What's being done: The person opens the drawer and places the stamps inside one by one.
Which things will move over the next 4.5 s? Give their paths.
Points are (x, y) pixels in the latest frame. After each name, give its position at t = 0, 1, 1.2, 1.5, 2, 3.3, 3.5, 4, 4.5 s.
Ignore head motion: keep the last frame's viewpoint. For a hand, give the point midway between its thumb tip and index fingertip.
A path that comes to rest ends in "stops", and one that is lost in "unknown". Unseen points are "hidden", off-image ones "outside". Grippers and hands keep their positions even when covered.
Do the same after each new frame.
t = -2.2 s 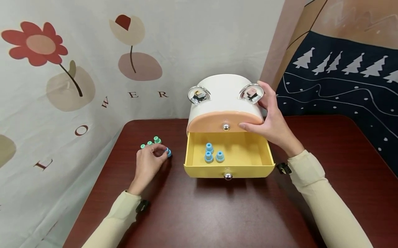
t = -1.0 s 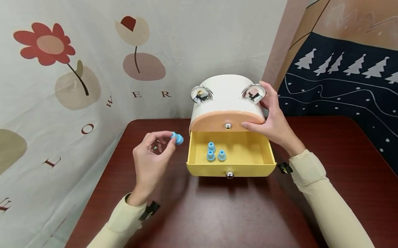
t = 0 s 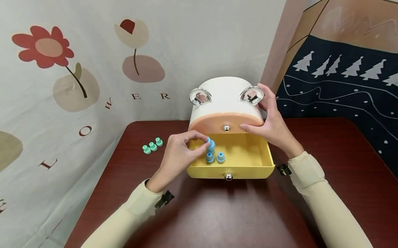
blue stamp: (211, 144) (224, 148) (224, 149) stops
left hand: (203, 143) (213, 147) (214, 148) (215, 150) (212, 147) (211, 178) (213, 182) (223, 184) (223, 178)

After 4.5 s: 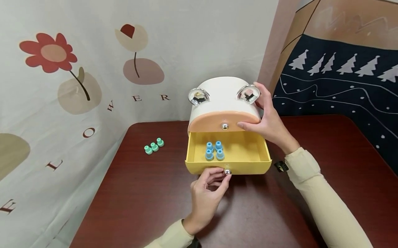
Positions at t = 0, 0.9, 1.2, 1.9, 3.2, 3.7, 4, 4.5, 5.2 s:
yellow drawer: (228, 156) (226, 145) (226, 142) (224, 138) stops
pale green drawer: hidden hidden (227, 151) (227, 151) (227, 151) (227, 149) (227, 149) (227, 151) (227, 159)
left hand: (222, 174) (222, 157) (222, 151) (220, 143) (221, 154) (223, 153) (222, 153) (222, 156) (223, 170)
right hand: (242, 104) (234, 114) (234, 114) (235, 114) (233, 118) stops

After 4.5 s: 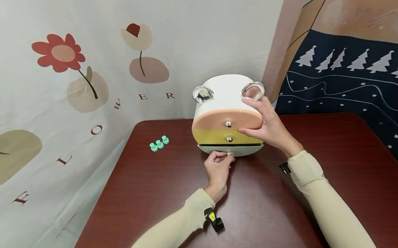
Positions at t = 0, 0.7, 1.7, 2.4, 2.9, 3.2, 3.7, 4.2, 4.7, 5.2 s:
pale green drawer: (230, 149) (230, 157) (231, 163) stops
left hand: (226, 155) (226, 168) (226, 183) (191, 181) (162, 164) (154, 157) (143, 149) (144, 148) (147, 146) (148, 144)

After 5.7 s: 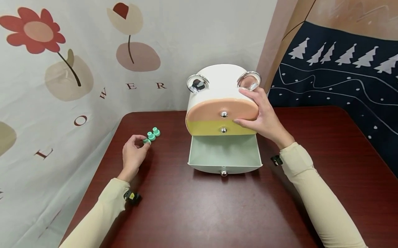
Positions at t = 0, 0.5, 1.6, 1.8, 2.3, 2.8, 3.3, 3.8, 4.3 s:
green stamp: (147, 142) (152, 146) (161, 147) (167, 147) (184, 144) (203, 144) (214, 146) (219, 149) (222, 152)
left hand: (140, 142) (143, 144) (151, 145) (157, 145) (175, 141) (195, 141) (207, 143) (215, 146) (217, 151)

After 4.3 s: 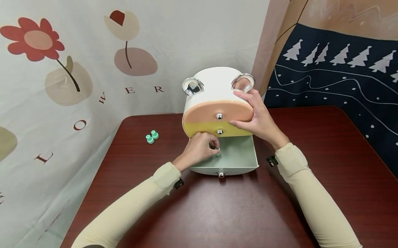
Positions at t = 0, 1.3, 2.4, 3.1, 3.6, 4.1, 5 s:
green stamp: (150, 139) (150, 139) (150, 139) (150, 142) (154, 145) (160, 144) (200, 145)
left hand: (214, 152) (176, 139) (145, 141) (144, 142) (146, 143) (152, 143) (192, 144)

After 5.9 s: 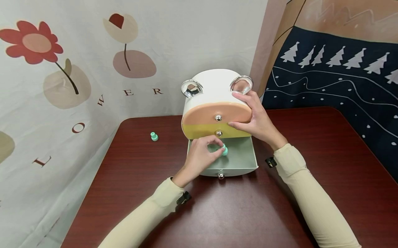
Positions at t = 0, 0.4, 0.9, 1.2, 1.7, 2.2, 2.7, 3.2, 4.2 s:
left hand: (218, 148) (223, 150) (222, 152) (221, 152) (217, 149) (205, 140) (173, 128) (153, 129) (147, 137)

